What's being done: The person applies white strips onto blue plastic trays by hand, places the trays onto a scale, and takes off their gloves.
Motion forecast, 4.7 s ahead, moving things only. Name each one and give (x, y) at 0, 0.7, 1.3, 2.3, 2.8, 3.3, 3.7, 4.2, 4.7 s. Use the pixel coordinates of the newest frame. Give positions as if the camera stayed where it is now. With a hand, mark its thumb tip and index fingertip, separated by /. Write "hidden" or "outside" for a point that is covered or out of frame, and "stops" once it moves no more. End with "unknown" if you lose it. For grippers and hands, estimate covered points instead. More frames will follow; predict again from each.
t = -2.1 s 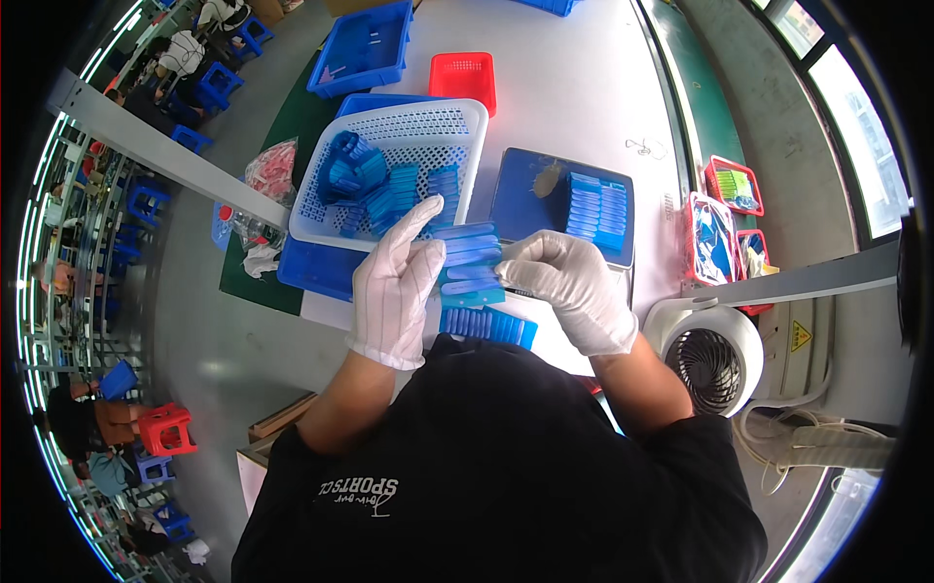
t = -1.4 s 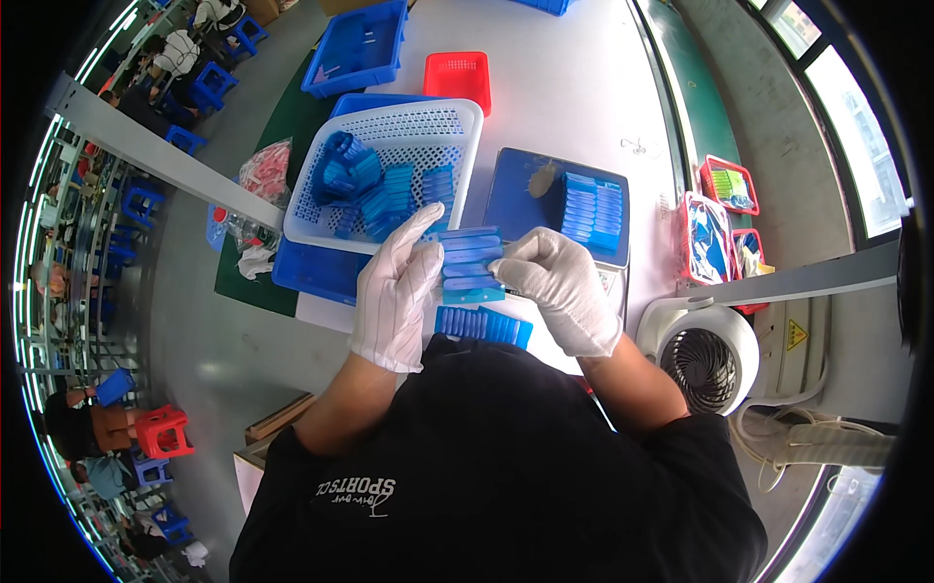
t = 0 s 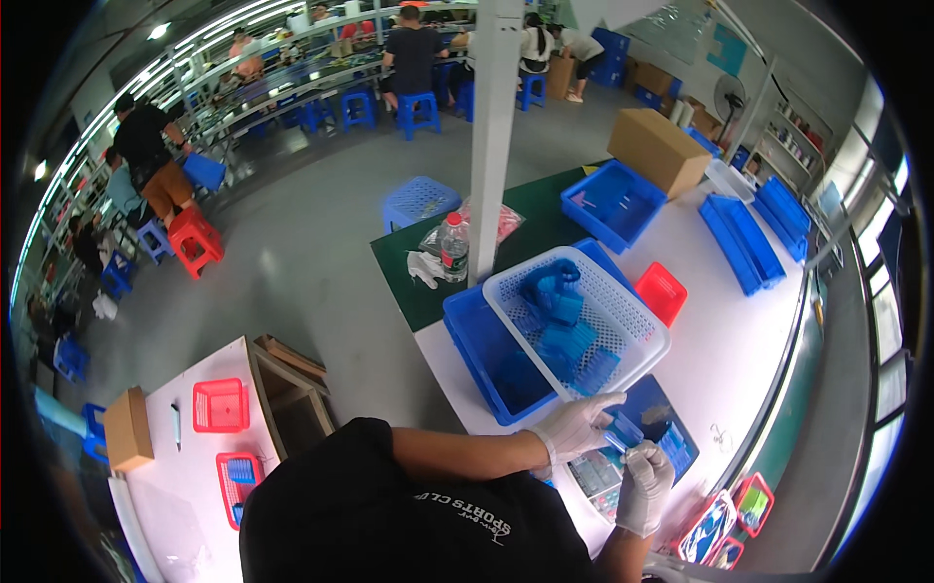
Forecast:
blue plastic tray with white strips: (623, 433) (590, 482) (589, 482) (609, 418) (611, 428) (611, 430) (607, 430) (604, 420) (615, 442)
left hand: (608, 439)/(623, 395) (632, 429)/(622, 431) (604, 474)/(595, 476) (591, 420)/(598, 389) (594, 431)/(600, 403) (592, 432)/(598, 404) (597, 422)/(596, 412) (605, 407)/(588, 417) (614, 436)/(594, 432)
right hand: (630, 456)/(631, 456) (619, 485)/(618, 487) (618, 490)/(617, 489) (644, 443)/(633, 446) (632, 435)/(629, 440) (631, 438)/(631, 445) (625, 441)/(626, 447) (653, 434)/(650, 442) (631, 439)/(623, 457)

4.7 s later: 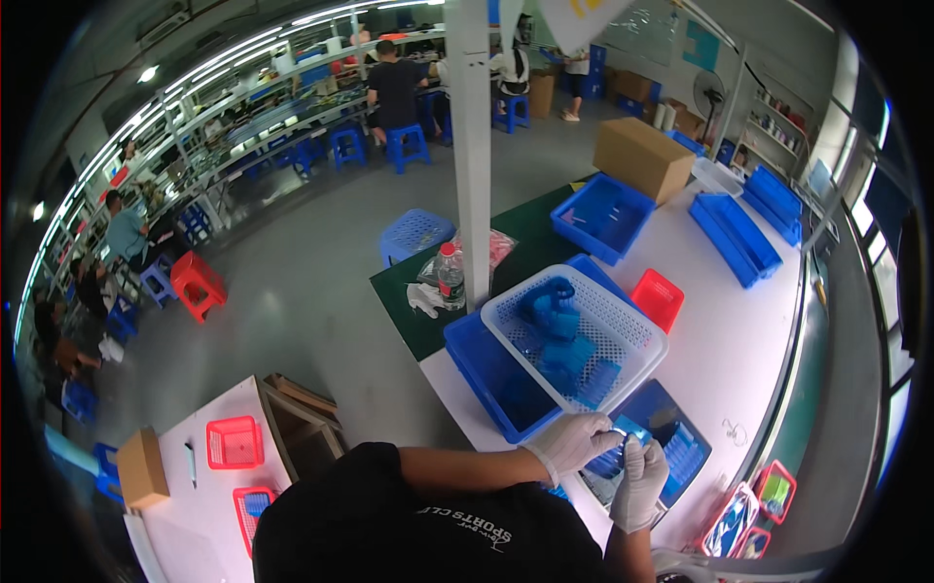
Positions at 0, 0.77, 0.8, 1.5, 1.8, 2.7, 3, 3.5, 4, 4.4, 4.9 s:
blue plastic tray with white strips: (619, 445) (606, 452) (608, 453) (613, 454) (609, 448) (612, 447) (652, 457) (686, 467) (638, 442) (583, 461) (624, 479)
left hand: (617, 439)/(598, 438) (611, 439)/(598, 437) (610, 440)/(597, 437) (610, 443)/(597, 445) (610, 439)/(596, 438) (608, 443)/(614, 423) (604, 436)/(605, 417) (593, 426)/(594, 421) (626, 456)/(630, 430) (592, 456)/(601, 444) (605, 453)/(618, 424)
right hand: (634, 440)/(629, 458) (621, 440)/(618, 452) (620, 439)/(617, 450) (635, 442)/(627, 466) (629, 444)/(618, 461) (638, 457)/(628, 453) (666, 458)/(660, 461) (698, 467)/(694, 469) (657, 448)/(650, 446) (642, 462)/(661, 446) (632, 483)/(636, 476)

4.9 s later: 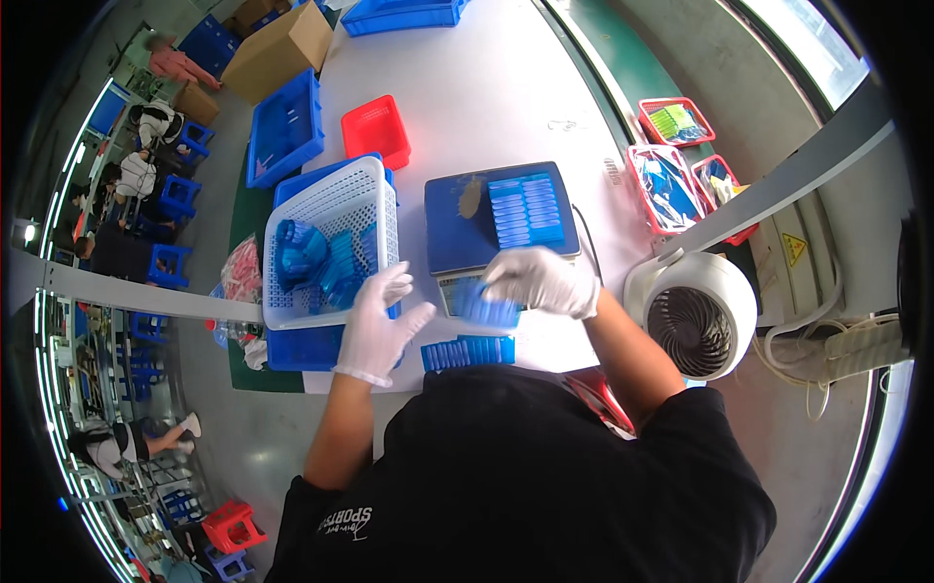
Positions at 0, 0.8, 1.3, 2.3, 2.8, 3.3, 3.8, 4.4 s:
blue plastic tray with white strips: (486, 302) (544, 209) (534, 209) stops
blue plastic tray with white strips: (445, 356) (445, 356) (445, 356) (445, 356) (444, 352) (445, 347) (441, 343) (395, 321)
bunch of blue plastic trays: hidden hidden (466, 354) (466, 354) (464, 353) (464, 349) (459, 343) (435, 305)
left hand: (432, 312)/(412, 276) (379, 330)/(381, 320) (409, 389)/(409, 398) (437, 386)/(425, 365) (442, 376)/(429, 353) (438, 380)/(435, 369) (428, 365)/(445, 374) (416, 348)/(440, 317)
right hand: (490, 301)/(490, 288) (556, 204)/(567, 202) (520, 357)/(522, 345) (472, 373)/(463, 331) (466, 369)/(463, 333) (469, 363)/(469, 335) (451, 361)/(465, 334) (424, 326)/(438, 283)

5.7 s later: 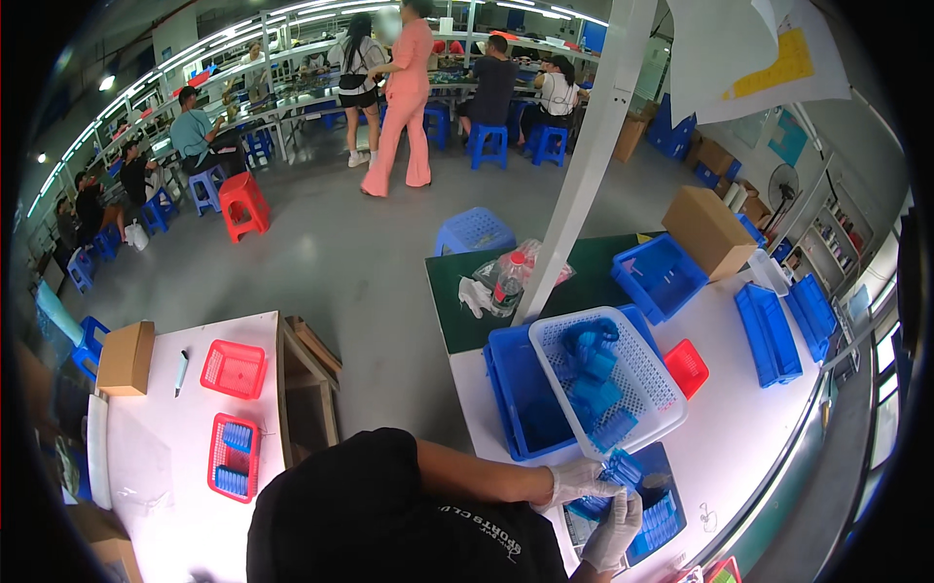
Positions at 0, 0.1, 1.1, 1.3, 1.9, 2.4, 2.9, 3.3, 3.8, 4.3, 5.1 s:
blue plastic tray with white strips: (609, 482) (610, 488) (602, 486) (604, 485) (590, 478) (600, 484) (609, 472) (620, 442) (632, 490) (607, 512) (625, 501)
bunch of blue plastic trays: (623, 472) (624, 481) (622, 498) (621, 498) (637, 521) (641, 538) (634, 505) (590, 525) (616, 526) (623, 523) (654, 497)
left hand: (618, 494)/(615, 472) (609, 501)/(611, 487) (598, 496)/(610, 485) (608, 476)/(608, 479) (593, 461)/(593, 466) (604, 472)/(603, 474) (612, 469)/(605, 467) (618, 447)/(620, 444) (618, 498)/(640, 470) (588, 520)/(582, 510) (618, 500)/(616, 495)
right hand: (626, 491)/(616, 490) (628, 496)/(619, 494) (619, 502)/(613, 495) (620, 503)/(614, 495) (631, 523)/(630, 516) (637, 540)/(637, 532) (625, 503)/(623, 498) (588, 529)/(596, 515) (628, 522)/(622, 514) (621, 515)/(619, 481) (641, 502)/(625, 509)

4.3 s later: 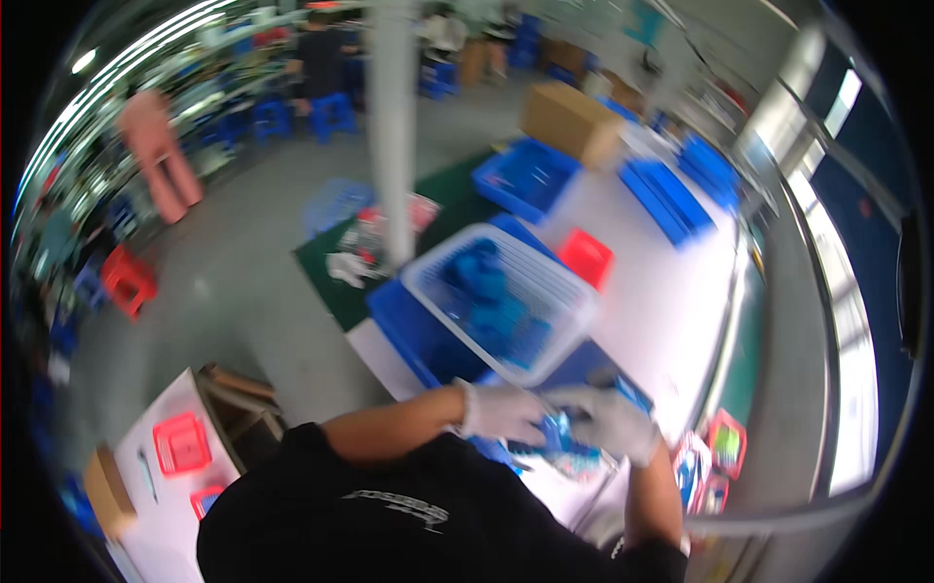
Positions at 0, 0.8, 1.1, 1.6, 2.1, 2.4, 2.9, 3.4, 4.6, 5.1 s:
blue plastic tray with white strips: (555, 433) (561, 413) (547, 420) (526, 405) (523, 392) (517, 392) (513, 390) (500, 387) (555, 433) (552, 429)
bunch of blue plastic trays: (575, 440) (577, 396) (574, 403) (576, 412) (575, 415) (572, 415) (569, 418) (565, 440) (560, 505) (560, 505)
left hand: (542, 446)/(532, 437) (562, 416)/(560, 410) (547, 421)/(540, 413) (529, 405)/(526, 400) (532, 386)/(528, 390) (522, 386)/(515, 387) (519, 383)/(517, 381) (506, 378)/(507, 378) (555, 428)/(556, 425) (555, 409)/(557, 419)
right hand: (572, 430)/(552, 397) (590, 409)/(576, 421) (593, 406)/(583, 408) (598, 413)/(590, 420) (596, 418)/(588, 422) (594, 418)/(586, 416) (592, 420)/(582, 416) (586, 437)/(576, 439) (563, 432)/(578, 421) (554, 430)/(574, 420)

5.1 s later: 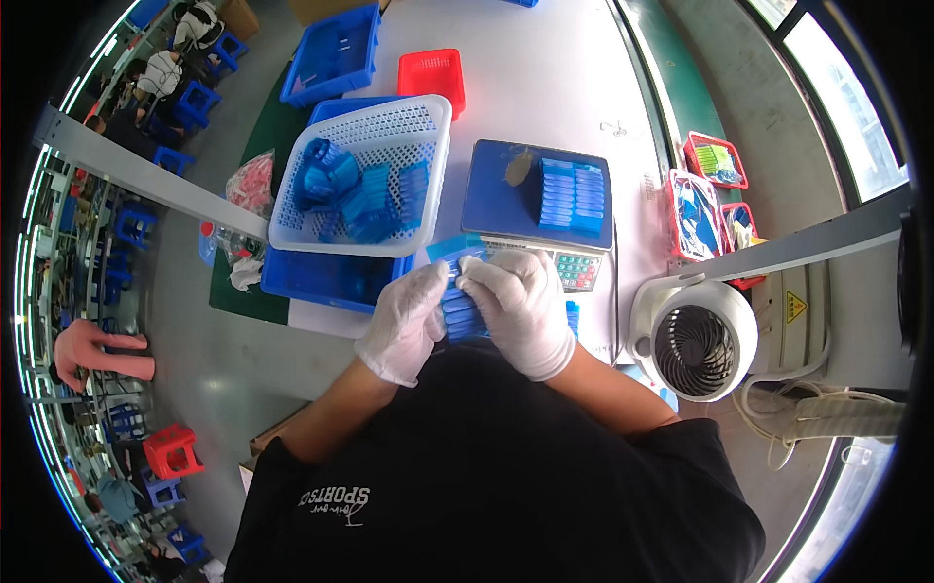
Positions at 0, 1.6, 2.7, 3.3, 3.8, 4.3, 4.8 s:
blue plastic tray with white strips: (463, 287) (465, 266) (450, 234) (478, 211) (482, 206) stops
left hand: (441, 267)/(464, 270) (436, 261)/(444, 267) (426, 234)/(425, 237) (353, 230)/(348, 250) (346, 256)/(367, 266) (436, 297)/(460, 260) (451, 320)/(502, 262)
right hand: (470, 283)/(474, 262) (487, 274)/(495, 253) (463, 216)/(455, 208) (489, 194)/(490, 201) (493, 186)/(510, 179) (428, 248)/(472, 258) (524, 186)/(537, 238)

